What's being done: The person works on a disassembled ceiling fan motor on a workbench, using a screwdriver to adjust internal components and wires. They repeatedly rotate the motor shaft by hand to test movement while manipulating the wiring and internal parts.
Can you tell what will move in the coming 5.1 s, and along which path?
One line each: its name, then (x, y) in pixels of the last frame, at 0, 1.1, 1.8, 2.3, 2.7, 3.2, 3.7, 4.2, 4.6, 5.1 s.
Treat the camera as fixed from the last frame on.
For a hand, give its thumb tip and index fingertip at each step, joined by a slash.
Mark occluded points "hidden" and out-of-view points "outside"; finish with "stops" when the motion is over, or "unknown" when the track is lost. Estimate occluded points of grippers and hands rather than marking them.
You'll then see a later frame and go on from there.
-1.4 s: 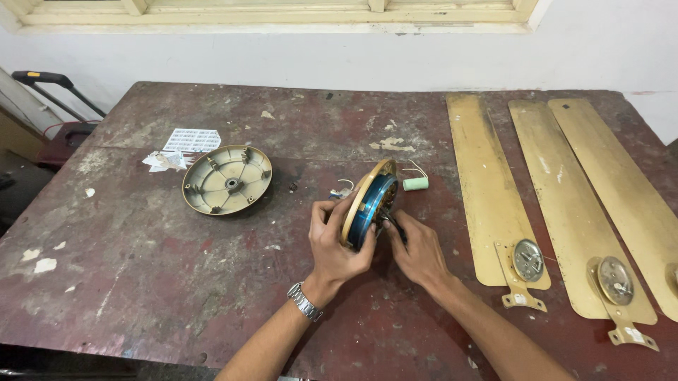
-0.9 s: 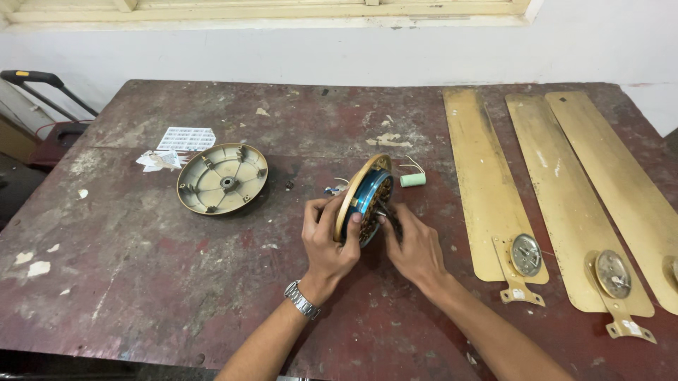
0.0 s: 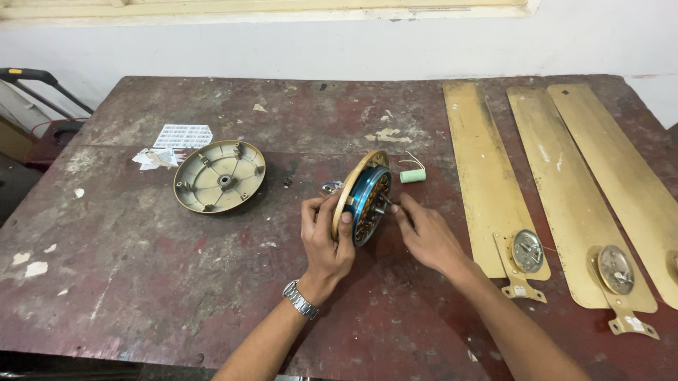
black-handled screwdriver: (394, 206) (406, 210) (404, 221) (406, 208) (410, 211) (407, 214) (409, 212) (410, 213) (412, 214) (418, 218)
left hand: (348, 212)/(341, 191) (355, 217)/(345, 191) (341, 210)/(335, 187) (360, 221)/(340, 189) (350, 210)/(327, 189) (337, 207)/(316, 194) (329, 214)/(311, 190) (335, 218)/(317, 191) (345, 212)/(322, 198) (353, 221)/(329, 196)
right hand: (394, 206)/(398, 202) (397, 207)/(396, 202) (395, 214)/(399, 210) (394, 196)/(391, 183) (388, 201)/(389, 182) (379, 212)/(387, 184) (380, 213)/(388, 188) (381, 216)/(390, 185) (381, 226)/(389, 190) (389, 220)/(399, 199)

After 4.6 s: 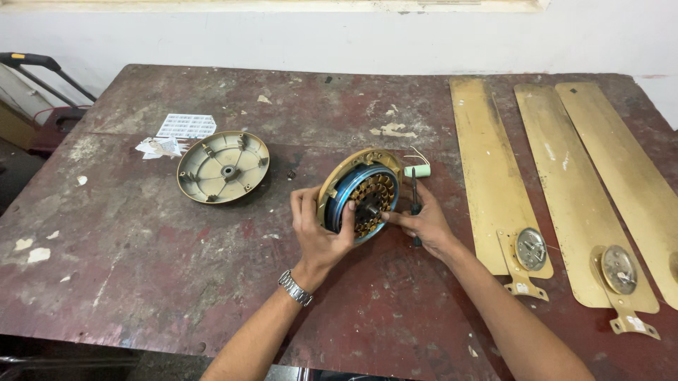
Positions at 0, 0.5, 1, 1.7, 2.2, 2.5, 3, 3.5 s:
gold and blue ceiling fan motor: (360, 196) (360, 193) (384, 199) (387, 196) (387, 198) (375, 196) stops
black-handled screwdriver: (415, 206) (421, 210) (418, 212) (425, 224) (431, 235) (416, 239) stops
left hand: (349, 203)/(326, 188) (357, 211)/(333, 186) (397, 246)/(375, 190) (376, 222)/(363, 180) (366, 210)/(347, 198) (347, 190)/(342, 207) (347, 189)/(355, 220) (348, 217)/(354, 194)
right hand: (384, 218)/(392, 182) (392, 212)/(402, 191) (407, 207)/(405, 188) (385, 232)/(414, 177) (394, 226)/(418, 198) (387, 225)/(399, 207) stops

